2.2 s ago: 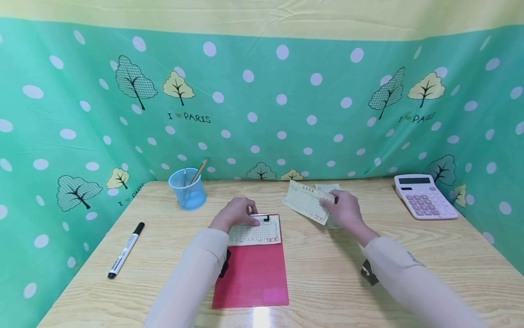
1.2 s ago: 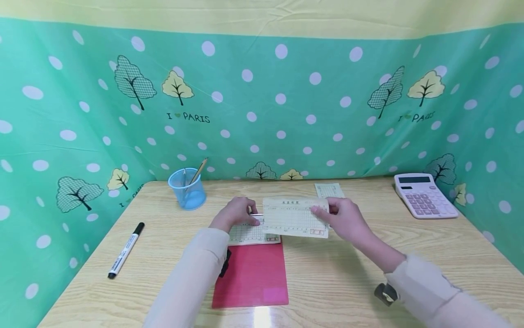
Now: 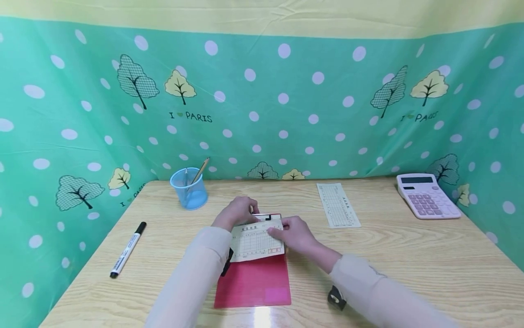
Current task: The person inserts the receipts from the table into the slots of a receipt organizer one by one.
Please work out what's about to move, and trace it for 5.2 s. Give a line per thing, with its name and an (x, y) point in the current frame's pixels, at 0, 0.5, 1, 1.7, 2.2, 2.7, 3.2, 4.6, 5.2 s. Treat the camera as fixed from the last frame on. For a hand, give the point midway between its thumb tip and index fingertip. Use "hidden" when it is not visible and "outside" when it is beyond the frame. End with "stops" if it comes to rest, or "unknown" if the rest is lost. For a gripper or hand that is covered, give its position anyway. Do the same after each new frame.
right hand: (267, 235) (266, 236) (270, 235) (273, 236) (271, 235) (270, 233) (270, 232) (273, 231) (291, 228)

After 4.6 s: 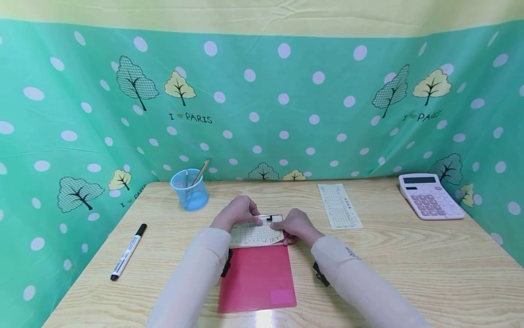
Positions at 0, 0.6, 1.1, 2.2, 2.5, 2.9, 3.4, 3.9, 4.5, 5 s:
paper receipt: (340, 206) (340, 206) (340, 206) (340, 206) (343, 208) (342, 203) (345, 208) (346, 212) (345, 216) (329, 221)
right hand: (274, 232) (292, 230) (319, 216) (351, 215) (351, 217) (351, 224) (353, 225) (358, 223) (365, 217) (346, 211)

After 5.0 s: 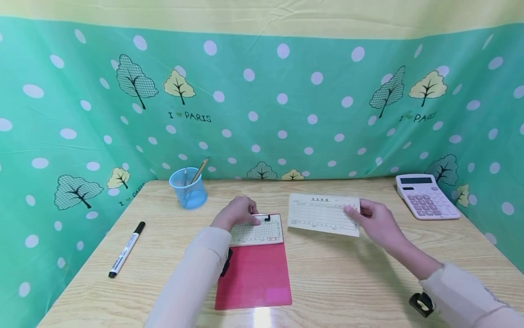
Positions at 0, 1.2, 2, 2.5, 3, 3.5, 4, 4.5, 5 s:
paper receipt: (323, 214) (262, 238) (256, 239) (256, 239) (253, 236) (253, 235) (254, 235) (255, 234) (253, 230)
right hand: (343, 210) (278, 226) (270, 230) (274, 233) (269, 233) (269, 236) (271, 235) stops

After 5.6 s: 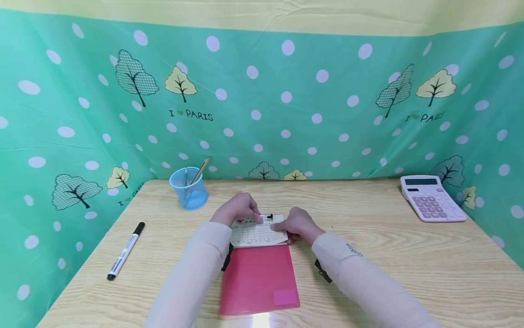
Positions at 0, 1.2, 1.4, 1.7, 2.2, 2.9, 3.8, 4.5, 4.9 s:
red clipboard: (259, 263) (259, 264) (259, 264) (260, 264) (260, 264) (259, 264) (260, 264) (259, 262) (267, 257)
left hand: (258, 222) (258, 223) (258, 223) (258, 223) (258, 223) (258, 222) (237, 230) (242, 254) (251, 250)
right hand: (275, 232) (276, 232) (275, 232) (276, 233) (275, 232) (275, 233) (278, 235) (268, 256) (277, 253)

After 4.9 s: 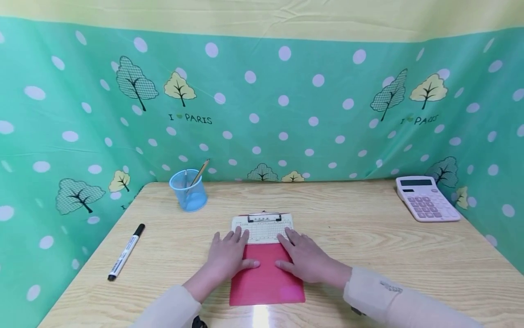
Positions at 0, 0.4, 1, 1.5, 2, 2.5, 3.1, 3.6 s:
red clipboard: (265, 257) (273, 252) (283, 243) (289, 236) (292, 231) stops
paper receipt: (263, 230) (270, 226) (280, 219) (286, 213) (288, 209) stops
left hand: (249, 250) (257, 246) (268, 238) (274, 230) (277, 224) (278, 221) stops
right hand: (275, 253) (283, 249) (293, 241) (298, 233) unknown

